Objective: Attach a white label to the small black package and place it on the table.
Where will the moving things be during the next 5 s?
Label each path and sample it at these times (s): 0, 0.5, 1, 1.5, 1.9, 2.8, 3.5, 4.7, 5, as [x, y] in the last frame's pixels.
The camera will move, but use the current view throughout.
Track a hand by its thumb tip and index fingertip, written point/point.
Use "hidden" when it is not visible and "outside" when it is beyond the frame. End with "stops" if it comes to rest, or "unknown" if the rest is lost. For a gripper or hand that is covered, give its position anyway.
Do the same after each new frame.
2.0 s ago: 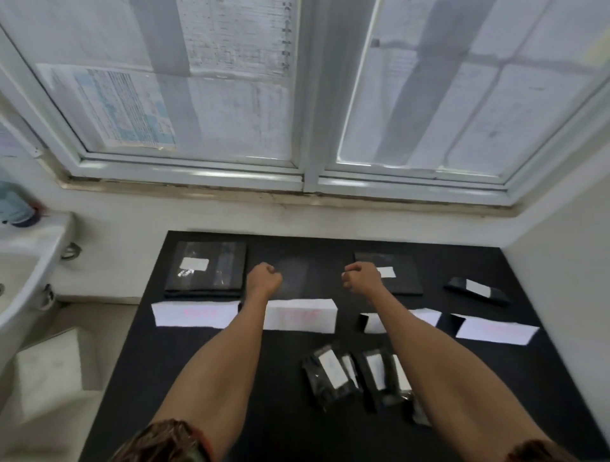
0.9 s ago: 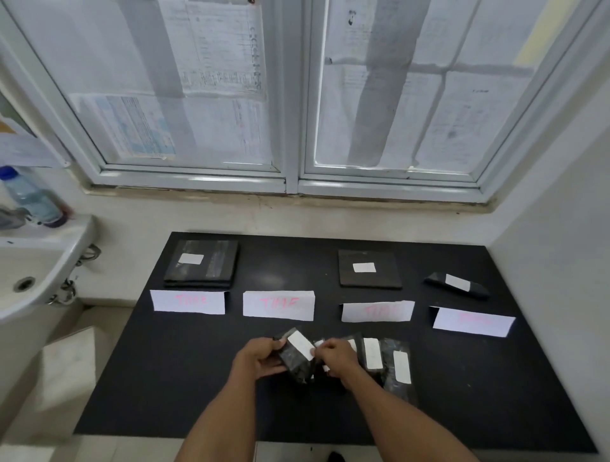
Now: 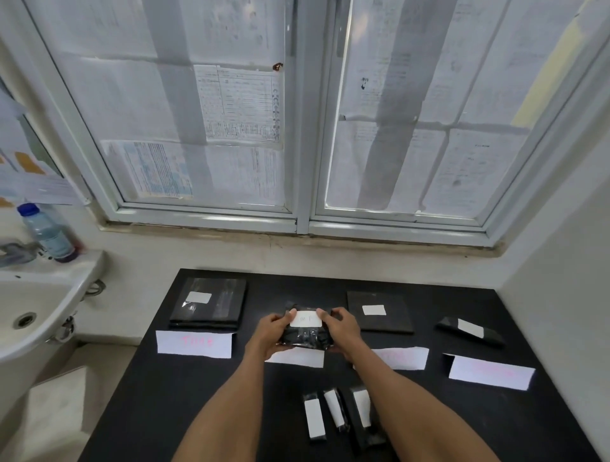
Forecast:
crinkled black wrapped package with white label: [306, 329] [291, 297] stops
small flat black package with white label: [314, 417] [314, 417] [314, 417] [314, 417] [314, 417] [324, 403] [369, 336] [372, 308] [373, 307]
left hand: [297, 314]/[293, 322] [277, 294]/[280, 288] [281, 291]/[286, 287] [290, 304]/[285, 297] [289, 376]/[293, 375] [323, 413]/[313, 408] [358, 341]/[355, 333] [366, 303]/[361, 300] [364, 301]/[363, 296]
right hand: [318, 310]/[326, 314] [306, 296]/[305, 300] [302, 301]/[302, 296] [321, 320]/[324, 315] [323, 387]/[319, 379] [339, 407]/[338, 399] [388, 349]/[396, 334] [388, 304]/[385, 295] [388, 303]/[385, 295]

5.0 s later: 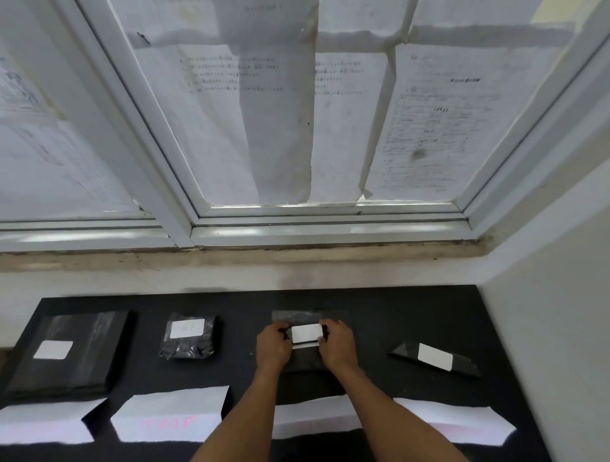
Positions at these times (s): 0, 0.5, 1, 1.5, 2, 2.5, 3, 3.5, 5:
small boxy black package with white label: outside outside outside outside outside outside [199, 399] [191, 335] [180, 325]
folded white paper sign with pink writing: [319, 416] [319, 416] [309, 441] [314, 458] stops
left hand: [285, 340]/[287, 326] [277, 358]/[275, 337] [250, 452]/[255, 426] outside outside outside [154, 428]/[150, 433] [152, 343]/[146, 344] [156, 361]/[167, 363]
right hand: [322, 337]/[320, 321] [327, 359]/[334, 327] outside/[319, 440] outside outside outside outside/[195, 418] [165, 364]/[185, 331] [233, 398]/[246, 376]

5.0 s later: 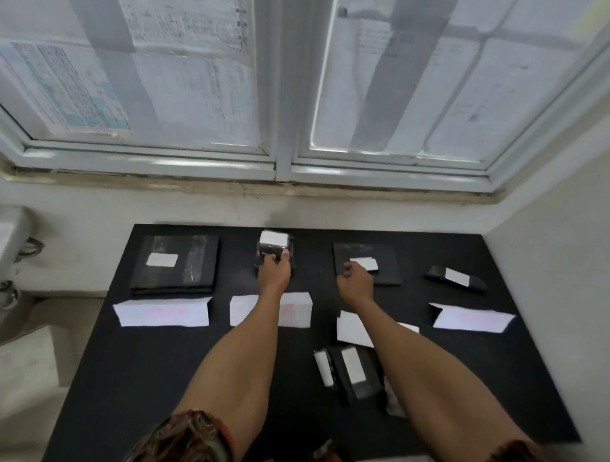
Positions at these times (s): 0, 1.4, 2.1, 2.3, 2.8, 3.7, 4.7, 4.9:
wide flat black package with white label: [356, 371] [354, 376] [310, 317] [232, 272] [173, 260] stops
thin narrow black package with white label: [324, 369] [324, 369] [324, 369] [324, 369] [324, 369] [324, 369] [329, 330] [350, 311]
left hand: [284, 251]/[283, 259] [323, 379]/[323, 394] [294, 312]/[296, 314] [201, 275]/[202, 271] [143, 266]/[150, 257] [250, 276]/[231, 270] [331, 360]/[327, 347] [353, 344]/[352, 333]
right hand: [340, 279]/[344, 269] [346, 402]/[377, 374] [316, 351]/[326, 312] [243, 292]/[258, 278] [173, 262]/[177, 259] [310, 319]/[308, 312] [340, 335]/[344, 327] [370, 302]/[368, 304]

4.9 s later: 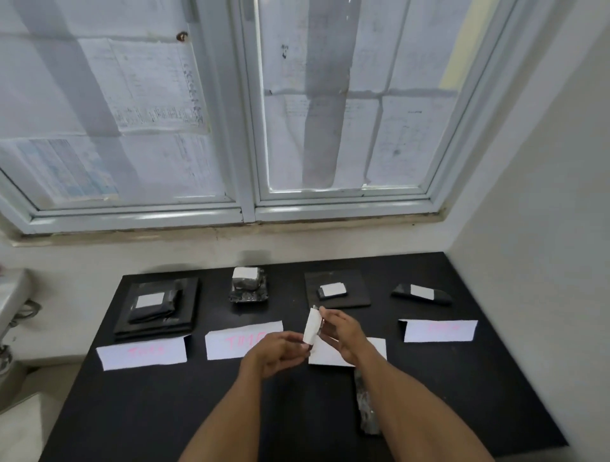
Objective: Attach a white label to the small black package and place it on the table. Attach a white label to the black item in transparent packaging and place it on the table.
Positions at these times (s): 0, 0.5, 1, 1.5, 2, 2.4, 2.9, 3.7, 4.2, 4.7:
thin narrow black package with white label: [313, 328] [331, 313] [349, 309] [391, 302] [415, 293] [424, 288] stops
left hand: [307, 352]/[308, 343] [329, 322]/[328, 320] [350, 318]/[348, 307] [393, 306]/[389, 300] [418, 294]/[414, 288] [412, 282]/[412, 278] [420, 287]/[417, 282] [384, 281]/[378, 277] [336, 359]/[335, 361] [366, 419]/[360, 418]
right hand: [319, 311]/[318, 314] [330, 298]/[324, 301] [350, 325]/[349, 311] [403, 311]/[399, 304] [421, 297]/[418, 289] [432, 290]/[429, 281] [432, 292]/[428, 281] [418, 287]/[413, 268] [387, 359]/[390, 350] [366, 405]/[374, 415]

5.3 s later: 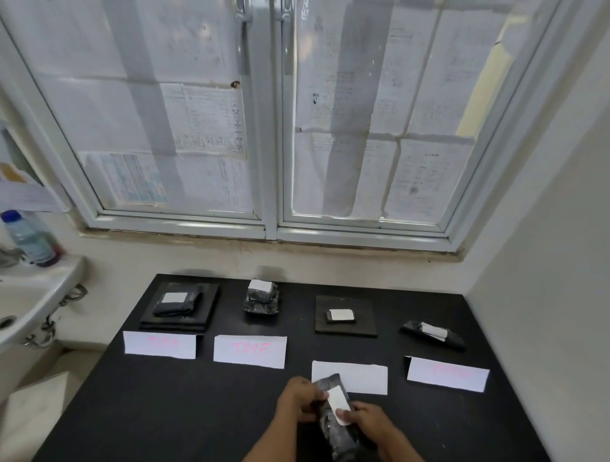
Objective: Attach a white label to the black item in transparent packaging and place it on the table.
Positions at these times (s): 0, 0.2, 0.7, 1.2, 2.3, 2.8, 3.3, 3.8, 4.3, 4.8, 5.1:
black item in transparent packaging with white label: [336, 414] [327, 398] [300, 372] [286, 342] [251, 290] [233, 260] [228, 257] [232, 252] [235, 257] [226, 247] [216, 254]
left hand: [326, 401]/[317, 392] [313, 390]/[311, 387] [285, 376]/[280, 372] [269, 352]/[270, 341] [226, 297]/[234, 284] [214, 261]/[225, 258] [209, 256]/[220, 255] [215, 252]/[222, 250] [218, 256]/[227, 252] [210, 248]/[210, 245] [202, 254]/[202, 250]
right hand: [336, 419]/[338, 415] [328, 406]/[334, 405] [317, 382]/[321, 372] [308, 339]/[304, 335] [251, 277]/[254, 276] [231, 246]/[239, 245] [228, 244]/[235, 240] [230, 246]/[240, 232] [239, 264]/[247, 236] [245, 246]/[256, 234] [269, 263]/[278, 256]

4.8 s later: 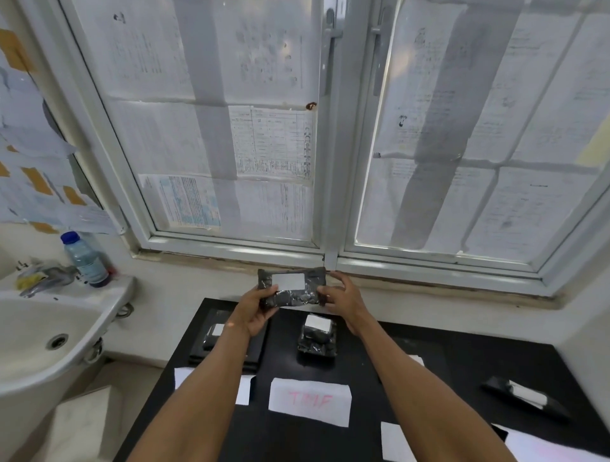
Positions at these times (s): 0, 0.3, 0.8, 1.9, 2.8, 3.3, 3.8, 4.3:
small boxy black package with white label: [318, 328] [318, 328] [315, 324] [345, 333] [357, 327] [342, 327] [313, 327] hidden
black item in transparent packaging with white label: [292, 287] [274, 287] [273, 294] [275, 305] [285, 306] [284, 300] [290, 302] [312, 321]
left hand: [277, 291]/[277, 287] [262, 291]/[262, 287] [263, 296]/[262, 292] [264, 306]/[264, 304] [273, 305]/[273, 304] [272, 301]/[273, 300] [278, 300]/[279, 299] [299, 322]/[302, 318]
right hand: [318, 290]/[327, 275] [336, 305]/[344, 295] [310, 335]/[319, 311] [338, 342]/[354, 323] [319, 362]/[323, 312] [337, 339]/[343, 317] [307, 349]/[323, 307] [330, 339]/[339, 322]

